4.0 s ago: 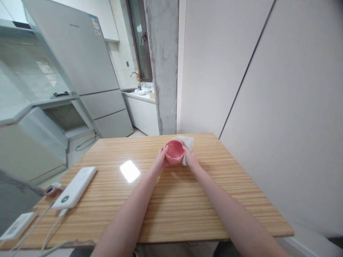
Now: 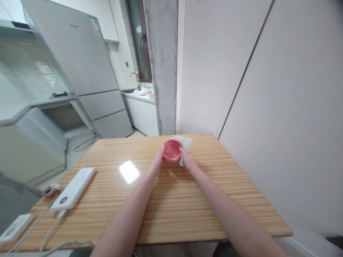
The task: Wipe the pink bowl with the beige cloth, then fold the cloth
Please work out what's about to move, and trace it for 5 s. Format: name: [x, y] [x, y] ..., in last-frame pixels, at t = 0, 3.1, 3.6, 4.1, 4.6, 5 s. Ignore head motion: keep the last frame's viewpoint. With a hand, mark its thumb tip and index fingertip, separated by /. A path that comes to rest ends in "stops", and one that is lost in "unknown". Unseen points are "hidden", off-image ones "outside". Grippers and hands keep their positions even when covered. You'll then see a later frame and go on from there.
pink bowl: [172, 151] [173, 155] [172, 153] [170, 152] [164, 147] [172, 148]
beige cloth: [184, 146] [186, 152] [184, 156] [181, 158] [171, 171] [171, 172]
left hand: [163, 144]/[170, 147] [169, 149]/[169, 149] [166, 148]/[166, 149] [164, 149]/[163, 149] [158, 147]/[157, 147] unknown
right hand: [181, 145]/[177, 144] [181, 146]/[178, 147] [179, 146]/[177, 146] [179, 146]/[176, 148] [171, 157]/[172, 153] [172, 159]/[174, 153]

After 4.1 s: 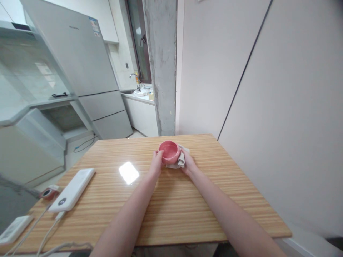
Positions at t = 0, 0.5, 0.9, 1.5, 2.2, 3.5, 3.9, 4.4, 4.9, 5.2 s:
pink bowl: [169, 153] [164, 148] [171, 149] [213, 143] stops
beige cloth: [180, 159] [170, 172] [170, 173] [169, 168] [167, 167] [171, 161] [170, 157] [170, 159] [166, 159] [166, 160]
right hand: [178, 146]/[175, 149] [170, 158]/[171, 154] [171, 160]/[174, 154] [205, 147]/[211, 146] [196, 144]/[199, 139] [189, 150]/[190, 145] [192, 151]/[190, 144] [192, 153]/[191, 145] [182, 159]/[180, 155] [177, 156]/[176, 156]

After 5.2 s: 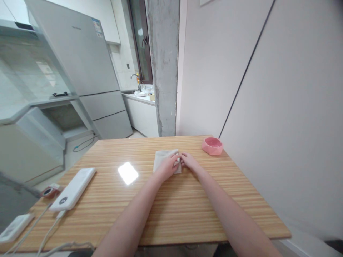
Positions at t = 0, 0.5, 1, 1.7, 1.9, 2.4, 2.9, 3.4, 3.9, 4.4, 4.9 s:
pink bowl: [212, 146] [212, 146] [212, 146] [212, 146] [212, 146] [212, 146] [212, 146] [211, 145] [177, 147] [138, 143] [118, 152]
beige cloth: [167, 161] [173, 161] [224, 176] stops
left hand: [177, 164]/[183, 156] [178, 161]/[180, 155] [173, 157]/[171, 163] [170, 159]/[174, 157] [171, 160]/[174, 159] [171, 161]/[173, 160] [171, 161]/[174, 159] [171, 160]/[173, 162] [171, 159]/[170, 144] [145, 149]/[142, 147] [128, 151]/[124, 153]
right hand: [177, 156]/[176, 157] [182, 160]/[181, 154] [232, 170]/[230, 172] [171, 158]/[167, 153] [171, 158]/[167, 155] [171, 159]/[167, 156] [171, 159]/[166, 156] [207, 149]/[212, 145] [177, 155]/[177, 153] [178, 156]/[179, 145] [176, 157]/[176, 149]

